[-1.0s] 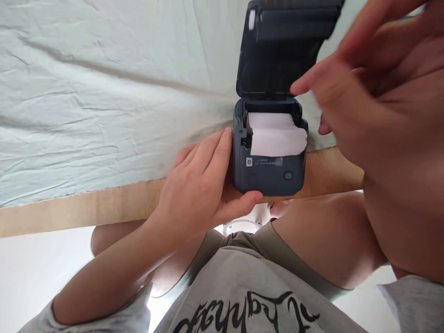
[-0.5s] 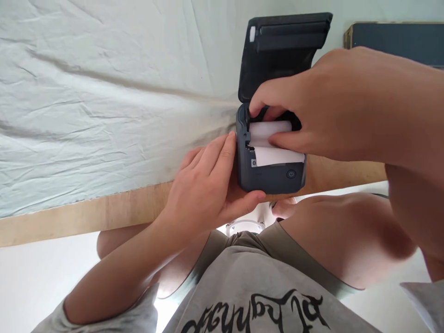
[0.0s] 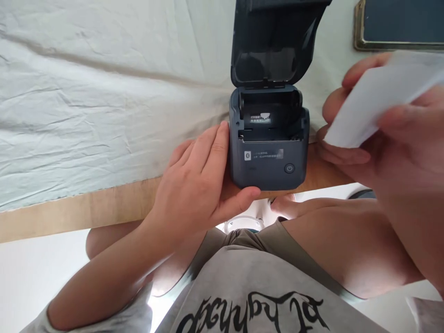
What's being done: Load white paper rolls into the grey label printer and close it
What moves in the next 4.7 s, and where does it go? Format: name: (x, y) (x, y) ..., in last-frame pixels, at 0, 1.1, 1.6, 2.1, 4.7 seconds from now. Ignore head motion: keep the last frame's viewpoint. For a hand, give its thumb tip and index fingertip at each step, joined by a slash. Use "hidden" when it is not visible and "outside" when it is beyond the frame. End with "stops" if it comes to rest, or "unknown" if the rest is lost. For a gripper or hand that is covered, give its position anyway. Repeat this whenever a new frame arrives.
grey label printer: (268, 137) (269, 135) (268, 136) (276, 153) (277, 146)
white paper roll with narrow core: (375, 100) (327, 84) stops
white paper roll with wide core: hidden hidden hidden (321, 90) (281, 175)
left hand: (261, 191)/(235, 126) (260, 196)/(229, 127) (256, 183)/(256, 132) (260, 194)/(264, 161) (271, 191)/(286, 135)

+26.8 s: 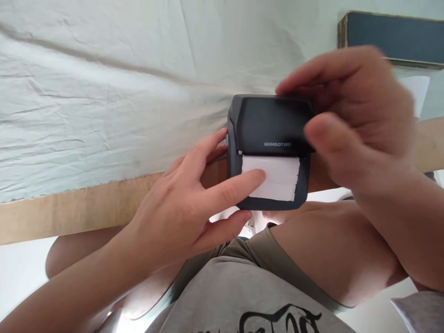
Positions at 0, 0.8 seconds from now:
left hand: (241, 202)/(259, 176) (259, 203)/(240, 119)
right hand: (298, 127)/(274, 95) (299, 133)/(281, 89)

